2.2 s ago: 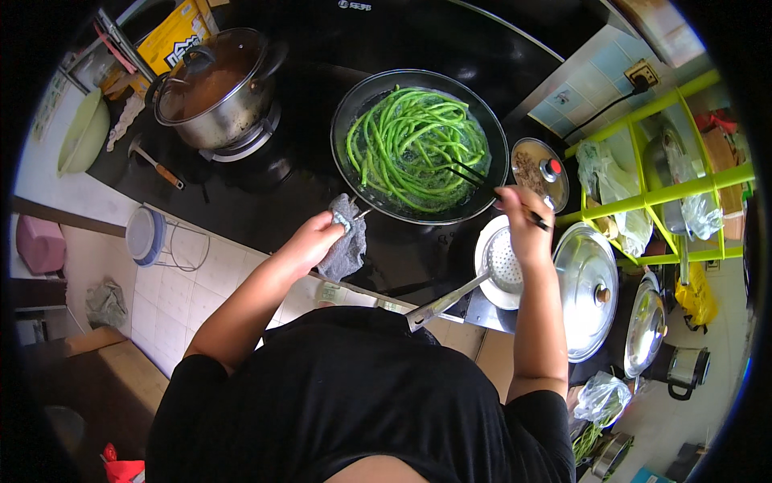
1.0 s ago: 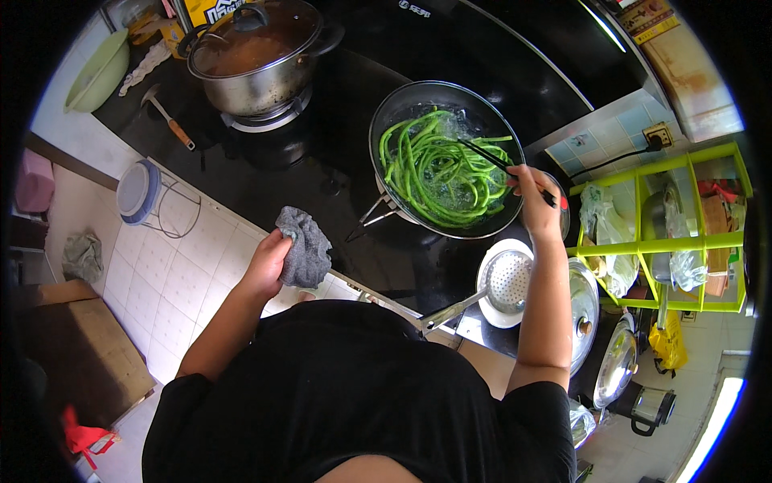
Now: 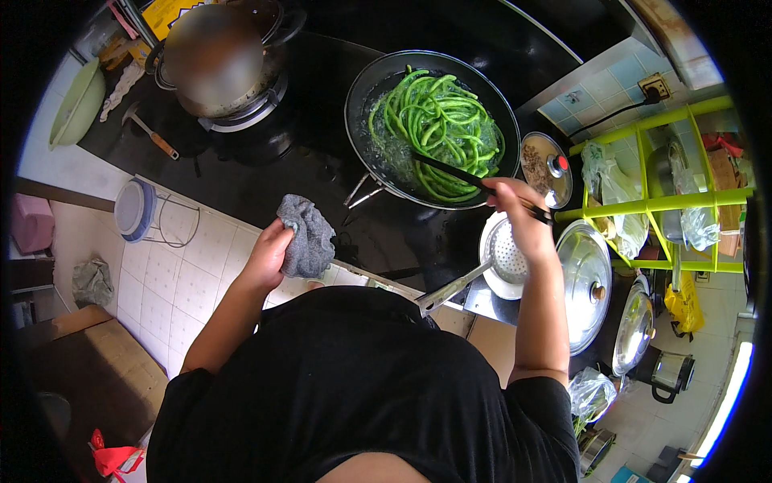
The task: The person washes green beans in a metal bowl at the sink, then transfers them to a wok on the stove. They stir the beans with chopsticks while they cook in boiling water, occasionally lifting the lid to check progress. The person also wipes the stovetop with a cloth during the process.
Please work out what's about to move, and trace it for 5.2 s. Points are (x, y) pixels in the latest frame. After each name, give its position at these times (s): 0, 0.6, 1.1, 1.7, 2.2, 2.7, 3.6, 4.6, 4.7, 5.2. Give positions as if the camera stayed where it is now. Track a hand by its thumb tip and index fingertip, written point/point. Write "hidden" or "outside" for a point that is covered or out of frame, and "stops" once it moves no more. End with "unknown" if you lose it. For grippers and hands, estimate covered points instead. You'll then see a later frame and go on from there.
gray and light blue cloth: (306, 237) (307, 236) (307, 234) (302, 236) (296, 239) (301, 240) (291, 244) (310, 230) stops
pair of long black chopsticks: (482, 185) (505, 221) (518, 205) (515, 169) (500, 148) (501, 137) (508, 152) (540, 234) (536, 226) (497, 218)
left hand: (296, 227)/(307, 214) (295, 226)/(308, 215) (296, 225)/(308, 212) (288, 227)/(300, 214) (283, 230)/(294, 217) (287, 231)/(298, 217) (279, 236)/(290, 221) (297, 223)/(309, 206) stops
right hand: (504, 186)/(492, 186) (527, 213)/(514, 217) (539, 202)/(526, 202) (516, 161)/(508, 158) (515, 149)/(508, 146) (510, 142)/(505, 140) (515, 157)/(512, 155) (544, 218)/(532, 218) (548, 224)/(536, 225) (501, 216)/(500, 217)

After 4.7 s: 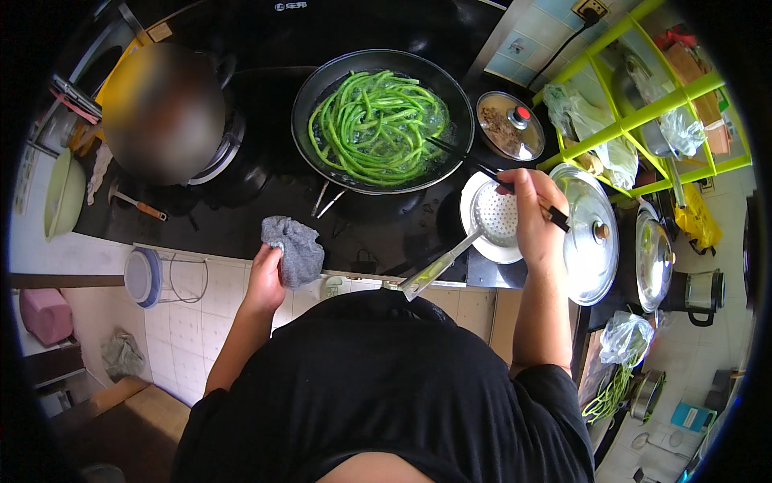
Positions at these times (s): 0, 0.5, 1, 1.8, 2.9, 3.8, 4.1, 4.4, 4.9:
gray and light blue cloth: (294, 251) (297, 249) (284, 244) (355, 231) (360, 240) (248, 212) (176, 206) (148, 207) (164, 169)
pair of long black chopsticks: (497, 179) (456, 184) (470, 198) (527, 281) (559, 321) (433, 301) (295, 283) (250, 275) (266, 292)
left hand: (282, 246)/(289, 228) (283, 244)/(291, 226) (273, 241)/(276, 226) (372, 263)/(378, 235) (358, 257)/(367, 240) (244, 235)/(253, 212) (177, 228)/(176, 207) (151, 214)/(147, 199) (169, 169)/(166, 151)
right hand: (508, 173)/(498, 178) (459, 181)/(461, 182) (485, 188)/(477, 194) (586, 329)/(562, 316) (613, 358)/(594, 350) (520, 333)/(487, 331) (324, 299)/(319, 299) (268, 296)/(280, 300) (278, 320)/(290, 328)

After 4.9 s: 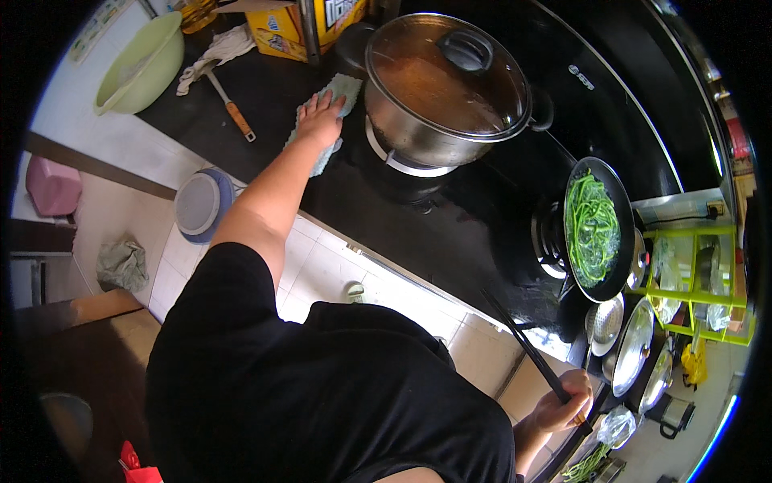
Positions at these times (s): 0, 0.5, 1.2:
gray and light blue cloth: (328, 115) (323, 169) (491, 238)
pair of long black chopsticks: (539, 360) (567, 376) (587, 417)
left hand: (336, 119)/(340, 97) (335, 181)/(329, 155) (498, 260)/(505, 236)
right hand: (583, 392)/(565, 394) (601, 419)/(584, 410) (610, 451)/(596, 443)

